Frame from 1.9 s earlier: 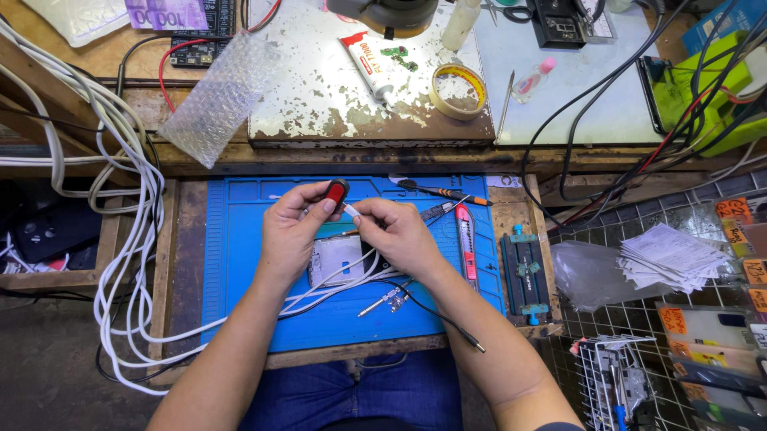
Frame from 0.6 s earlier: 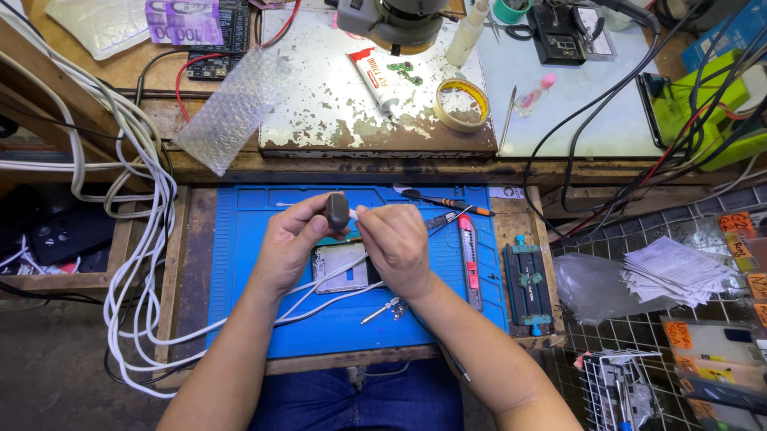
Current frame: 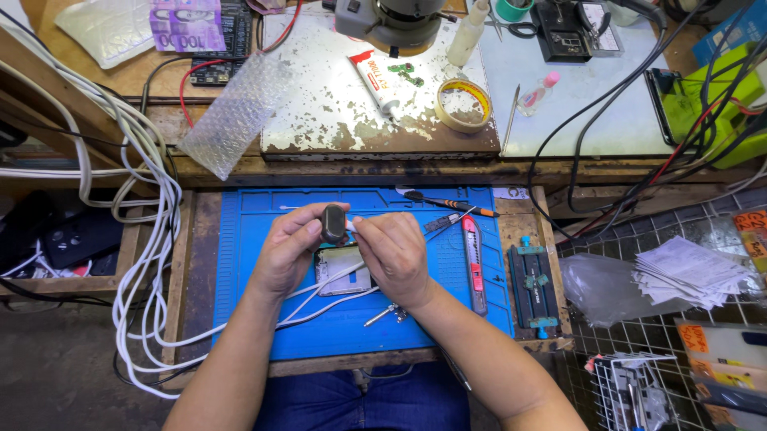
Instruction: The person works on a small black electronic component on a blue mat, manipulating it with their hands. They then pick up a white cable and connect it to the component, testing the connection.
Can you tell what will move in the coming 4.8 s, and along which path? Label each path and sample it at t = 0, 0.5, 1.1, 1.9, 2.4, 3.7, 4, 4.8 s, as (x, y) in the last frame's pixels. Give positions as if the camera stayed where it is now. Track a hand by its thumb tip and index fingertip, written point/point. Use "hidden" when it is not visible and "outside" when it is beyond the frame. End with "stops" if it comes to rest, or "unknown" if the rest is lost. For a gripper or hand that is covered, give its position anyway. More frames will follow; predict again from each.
small black and red electronic component: (334, 223) (341, 208) (332, 207) (330, 203) (339, 197) (326, 215) (333, 213) (304, 206)
left hand: (318, 225)/(341, 208) (321, 214)/(328, 187) (333, 217)/(336, 210) (332, 223)/(326, 186) (336, 231)/(329, 186) (311, 207)/(326, 205) (329, 214)/(337, 212) (293, 194)/(312, 203)
right hand: (355, 234)/(355, 219) (359, 232)/(355, 217) (351, 234)/(343, 221) (355, 231)/(350, 224) (365, 221)/(351, 226) (355, 229)/(344, 241) stops

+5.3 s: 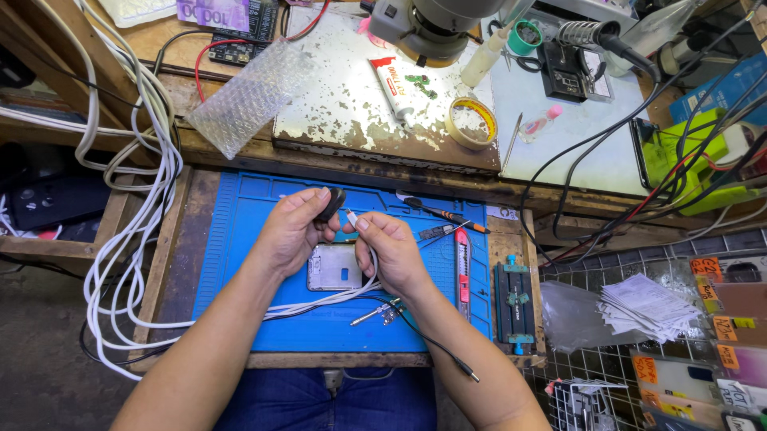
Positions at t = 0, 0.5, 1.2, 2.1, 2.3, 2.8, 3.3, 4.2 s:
small black and red electronic component: (331, 202) (339, 207) (344, 210) (334, 208) (335, 206) (348, 199) stops
left hand: (323, 191)/(333, 205) (332, 198)/(340, 209) (342, 209)/(346, 215) (319, 193)/(338, 203) (324, 196)/(337, 198) (344, 221)/(346, 188) stops
right hand: (362, 219)/(347, 230) (359, 221)/(347, 233) (359, 223)/(351, 238) (360, 217)/(349, 225) (356, 223)/(348, 217) (363, 216)/(354, 212) (361, 216)/(352, 215) (358, 220)/(349, 216)

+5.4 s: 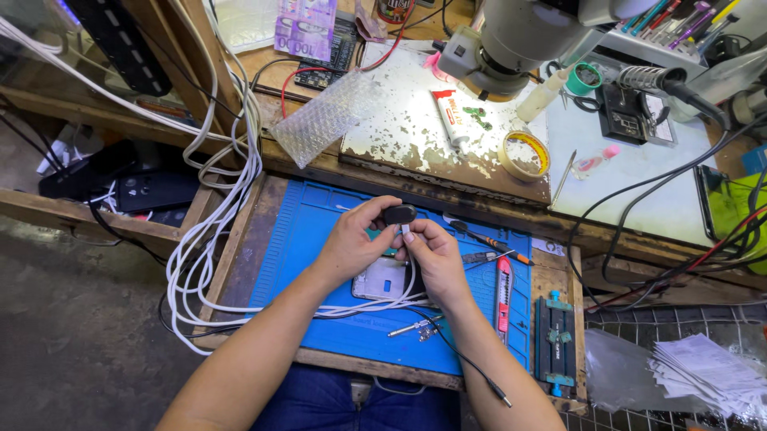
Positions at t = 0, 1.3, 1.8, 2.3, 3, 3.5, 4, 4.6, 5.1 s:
left hand: (395, 230)/(398, 201) (393, 223)/(394, 195) (393, 220)/(395, 199) (392, 217)/(392, 200) (389, 215)/(400, 203) (390, 216)/(396, 206) (381, 205)/(391, 197) (377, 203)/(388, 201) (373, 201)/(386, 215)

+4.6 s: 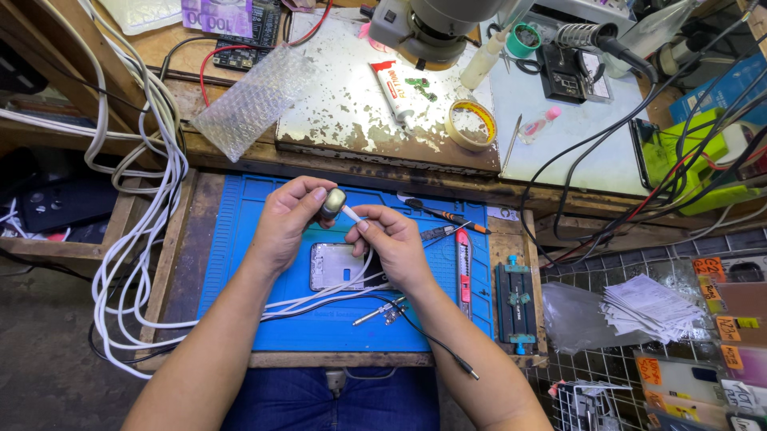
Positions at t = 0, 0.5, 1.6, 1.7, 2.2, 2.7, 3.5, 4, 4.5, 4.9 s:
small black and red electronic component: (333, 201) (332, 206) (336, 201) (335, 199) (339, 200) (350, 187) (244, 152) (215, 146) (236, 136) (249, 136)
white charging cable: (351, 214) (350, 221) (351, 217) (349, 215) (352, 218) (361, 209) (265, 172) (234, 172) (241, 162) (255, 160)
second white charging cable: (369, 279) (369, 279) (369, 279) (369, 279) (369, 279) (369, 279) (321, 263) (313, 263) (325, 254) (336, 224)
left hand: (321, 191)/(334, 188) (316, 190)/(333, 203) (336, 201)/(342, 195) (335, 198)/(339, 192) (339, 202)/(343, 191) (349, 224)/(355, 228) (265, 180)/(279, 178) (248, 175)/(241, 170) (251, 164)/(237, 172) (265, 164)/(253, 171)
right hand: (362, 224)/(351, 213) (362, 225)/(348, 219) (366, 221)/(351, 218) (364, 222)/(351, 218) (362, 223)/(353, 222) (371, 215)/(357, 212) (350, 237)/(347, 204) (332, 261)/(326, 248) (343, 251)/(339, 245) (342, 245)/(335, 228)

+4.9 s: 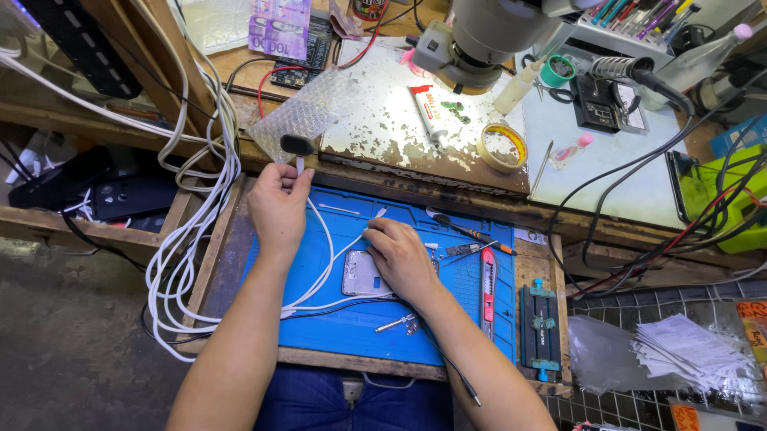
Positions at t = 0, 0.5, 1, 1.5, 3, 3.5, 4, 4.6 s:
small black and red electronic component: (297, 145) (280, 153) (289, 157) (305, 157) (345, 166) stops
white charging cable: (300, 166) (294, 170) (300, 172) (315, 172) (338, 186) stops
left hand: (308, 170)/(297, 176) (312, 171)/(302, 175) (313, 171)/(310, 178) (323, 176)/(314, 166) (345, 190)/(331, 193) stops

